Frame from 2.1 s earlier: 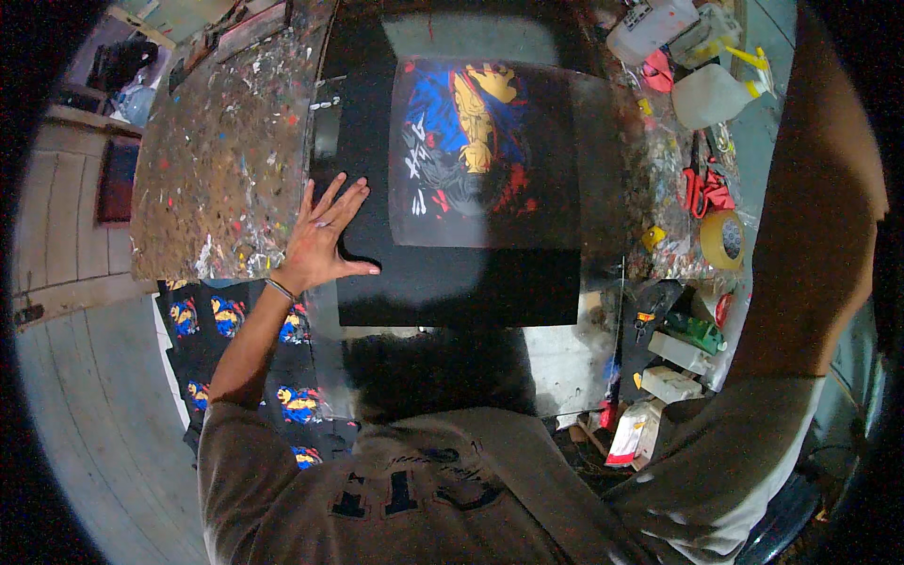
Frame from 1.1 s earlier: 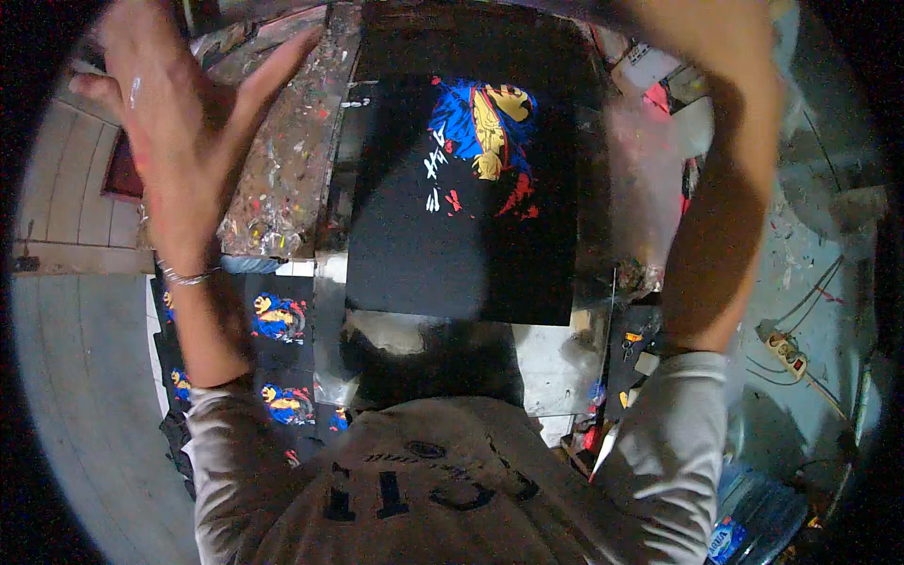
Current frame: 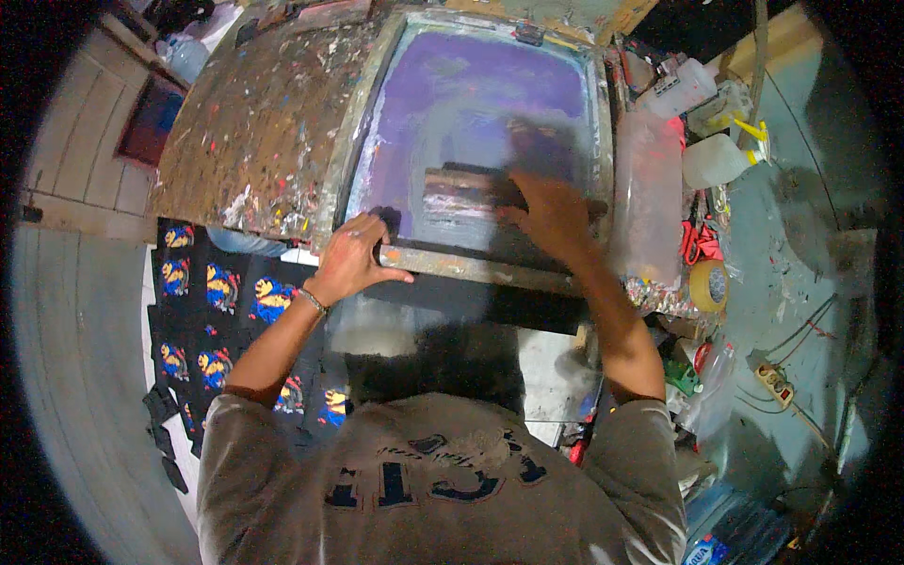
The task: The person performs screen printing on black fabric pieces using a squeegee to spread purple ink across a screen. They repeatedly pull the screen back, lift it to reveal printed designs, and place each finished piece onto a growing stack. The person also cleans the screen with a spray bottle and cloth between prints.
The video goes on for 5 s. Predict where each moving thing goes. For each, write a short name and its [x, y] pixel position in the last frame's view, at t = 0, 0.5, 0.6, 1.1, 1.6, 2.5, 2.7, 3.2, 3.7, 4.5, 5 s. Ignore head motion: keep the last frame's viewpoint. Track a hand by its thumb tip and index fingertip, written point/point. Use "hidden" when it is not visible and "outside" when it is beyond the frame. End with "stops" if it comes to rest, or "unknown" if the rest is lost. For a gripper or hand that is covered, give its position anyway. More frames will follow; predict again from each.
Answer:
ink-stained wooden squeegee: [511, 196] [514, 211] [512, 224] [506, 220] [501, 223] [516, 87] [514, 139] [509, 147] [510, 90] [508, 100] [494, 100]
left hand: [408, 279]/[378, 243] [409, 276]/[377, 244] [411, 277]/[377, 245] [412, 273]/[377, 241] [409, 275]/[374, 245] [411, 278]/[375, 247] [413, 277]/[378, 246] [414, 275]/[379, 242] [417, 273]/[383, 241] [416, 275]/[382, 241] [459, 107]/[454, 63]
right hand: [502, 213]/[515, 181] [488, 228]/[517, 196] [487, 242]/[517, 206] [478, 232]/[514, 208] [473, 227]/[513, 210] [517, 97]/[521, 83] [515, 141]/[515, 131] [517, 159]/[507, 136] [520, 101]/[510, 81] [522, 105]/[514, 81] [532, 114]/[527, 90]

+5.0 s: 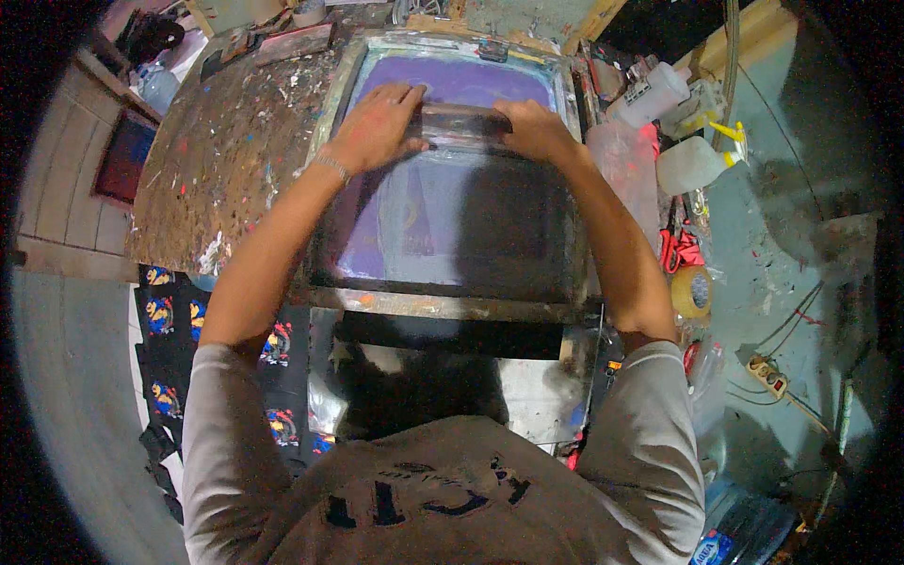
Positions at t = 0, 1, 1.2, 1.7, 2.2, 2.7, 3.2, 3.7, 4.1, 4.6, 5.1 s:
ink-stained wooden squeegee: [463, 127] [476, 273] [487, 193] [478, 252] [477, 156] [487, 167] [481, 133] [466, 271] [480, 108] [478, 185] [479, 235]
left hand: [427, 138]/[419, 92] [425, 266]/[424, 253] [452, 205]/[445, 180] [436, 250]/[433, 235] [451, 165]/[445, 141] [456, 175]/[446, 144] [474, 144]/[451, 114] [447, 277]/[429, 246] [474, 120]/[444, 96] [468, 193]/[439, 164] [469, 248]/[437, 217]
right hand: [503, 137]/[497, 113] [508, 277]/[500, 254] [524, 211]/[519, 187] [517, 262]/[507, 242] [520, 175]/[509, 156] [533, 188]/[524, 163] [492, 151]/[513, 134] [488, 283]/[508, 258] [486, 131]/[513, 108] [481, 203]/[516, 181] [482, 255]/[517, 226]

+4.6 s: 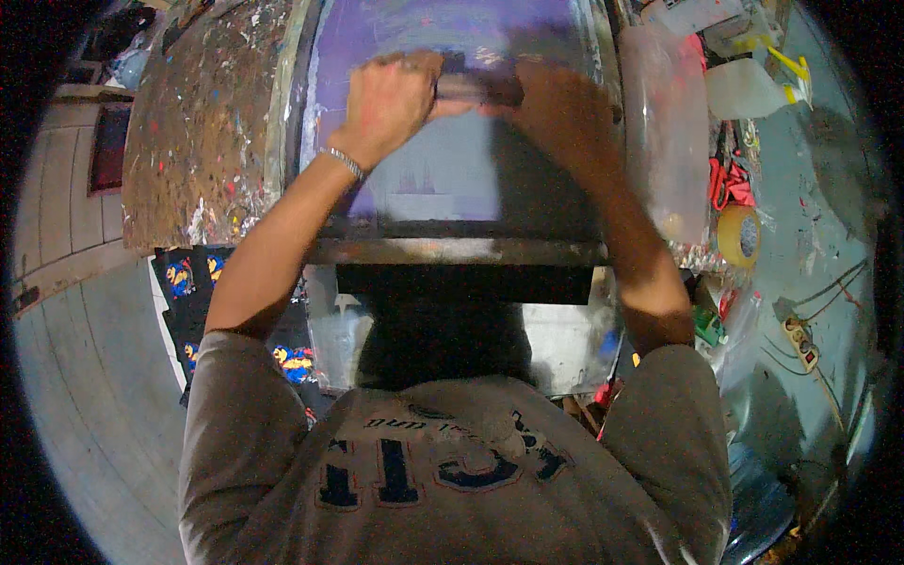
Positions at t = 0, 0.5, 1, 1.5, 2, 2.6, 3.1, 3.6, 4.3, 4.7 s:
ink-stained wooden squeegee: [477, 95] [482, 156] outside [433, 35] [434, 109] [445, 47] [478, 26] [491, 82] [511, 125] [497, 45]
left hand: [465, 106]/[424, 76] [470, 173]/[426, 140] [456, 5]/outside [430, 51]/[392, 26] [435, 133]/[383, 130] [441, 71]/[394, 58] [472, 36]/[428, 18] [472, 92]/[453, 59] [488, 126]/[481, 84] [481, 61]/[443, 33]
right hand: [483, 116]/[526, 86] [488, 180]/[531, 142] [469, 19]/outside [442, 62]/[483, 27] [454, 133]/[471, 77] [465, 75]/[491, 29] [488, 49]/[523, 18] [499, 103]/[538, 80] [509, 158]/[552, 150] [501, 69]/[535, 41]

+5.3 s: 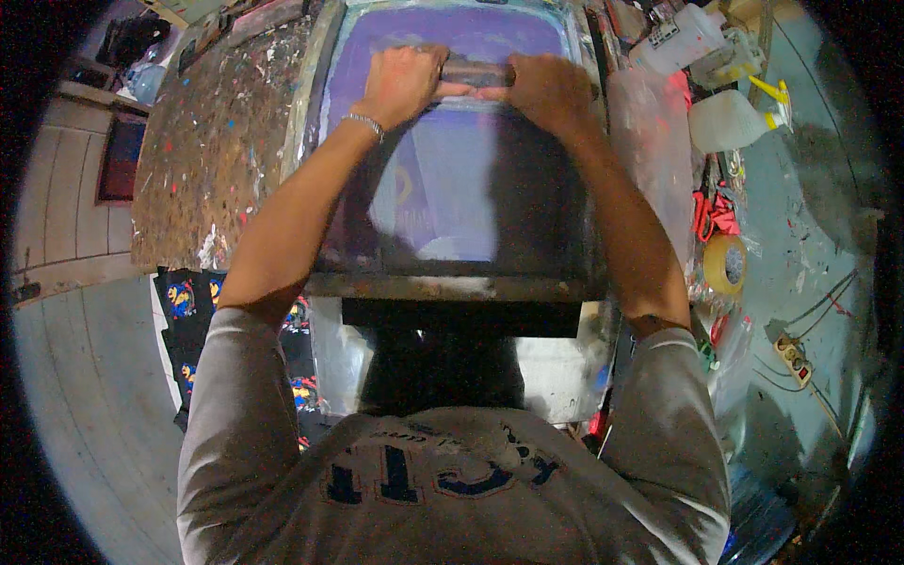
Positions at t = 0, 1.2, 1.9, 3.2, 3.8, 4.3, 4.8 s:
ink-stained wooden squeegee: [475, 76] [483, 213] [481, 228] [473, 182] [285, 32] [260, 37] [276, 12]
left hand: [471, 89]/[437, 66] [399, 277]/[351, 208] [395, 294]/[342, 227] [401, 281]/[335, 208] [411, 287]/[359, 219] [410, 296]/[372, 237] [402, 291]/[369, 232]
right hand: [479, 99]/[521, 74] [489, 232]/[519, 185] [465, 254]/[503, 197] [450, 188]/[490, 171] outside/[288, 9] [255, 22]/[267, 22] outside

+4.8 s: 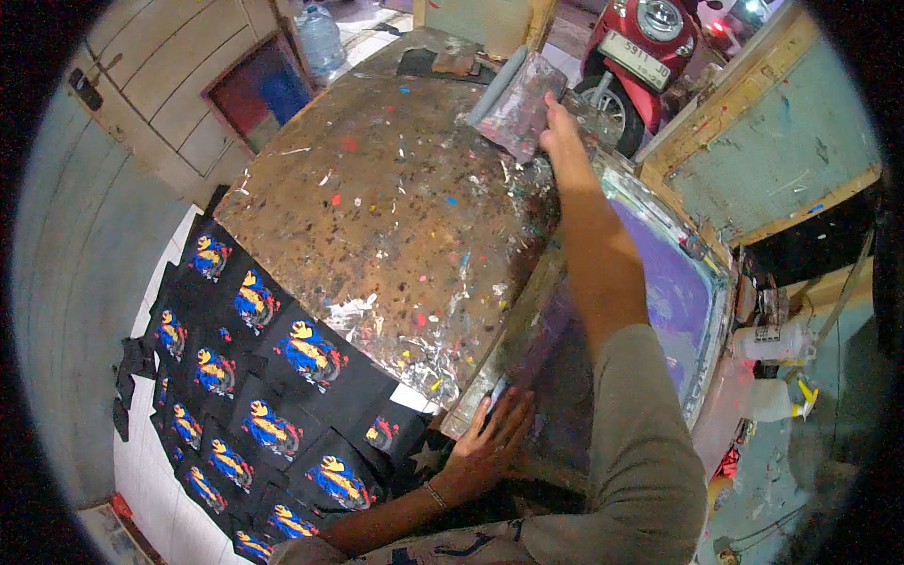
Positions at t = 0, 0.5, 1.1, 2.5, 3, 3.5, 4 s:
ink-stained wooden squeegee: [518, 105] [503, 111] [496, 98] [593, 87] [653, 120] [738, 289] [624, 341]
left hand: [523, 462]/[529, 408] [517, 460]/[527, 419] [519, 461]/[528, 419] [507, 453]/[520, 420] [503, 453]/[502, 401] [502, 444]/[504, 392] [553, 428]/[559, 386]
right hand: [546, 88]/[542, 91] [510, 85]/[515, 93] [516, 83]/[519, 85] [617, 95]/[610, 89] [682, 132]/[682, 141] [726, 312]/[731, 307] [666, 330]/[642, 291]

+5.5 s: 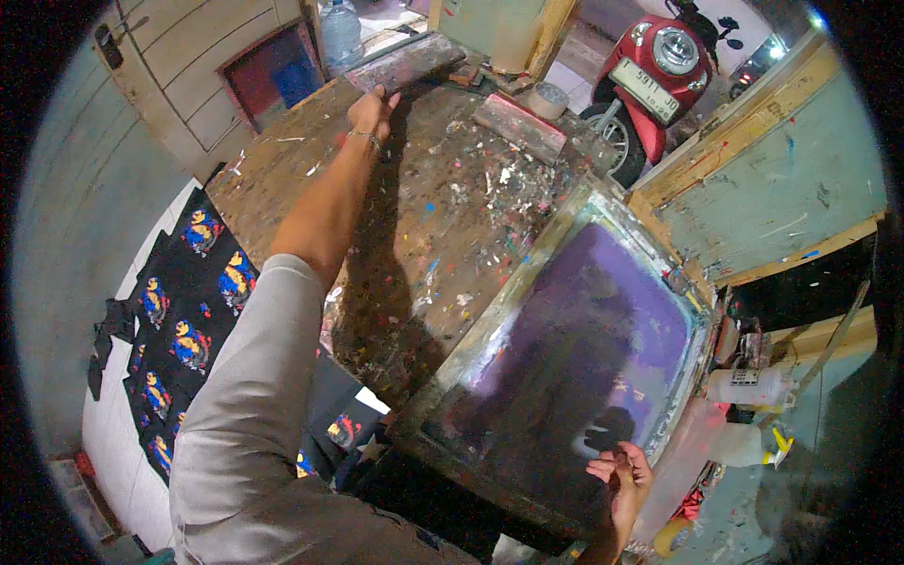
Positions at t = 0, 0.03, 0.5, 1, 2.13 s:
ink-stained wooden squeegee: [404, 65] [399, 67] [327, 82] [316, 98] [368, 136]
left hand: [377, 88]/[378, 92] [371, 90]/[372, 94] [310, 105]/[310, 112] [289, 120]/[290, 125] [395, 308]/[397, 304]
right hand: [623, 453]/[620, 442] [622, 453]/[618, 443] [619, 458]/[618, 448] [619, 468]/[617, 454] [641, 521]/[641, 517]

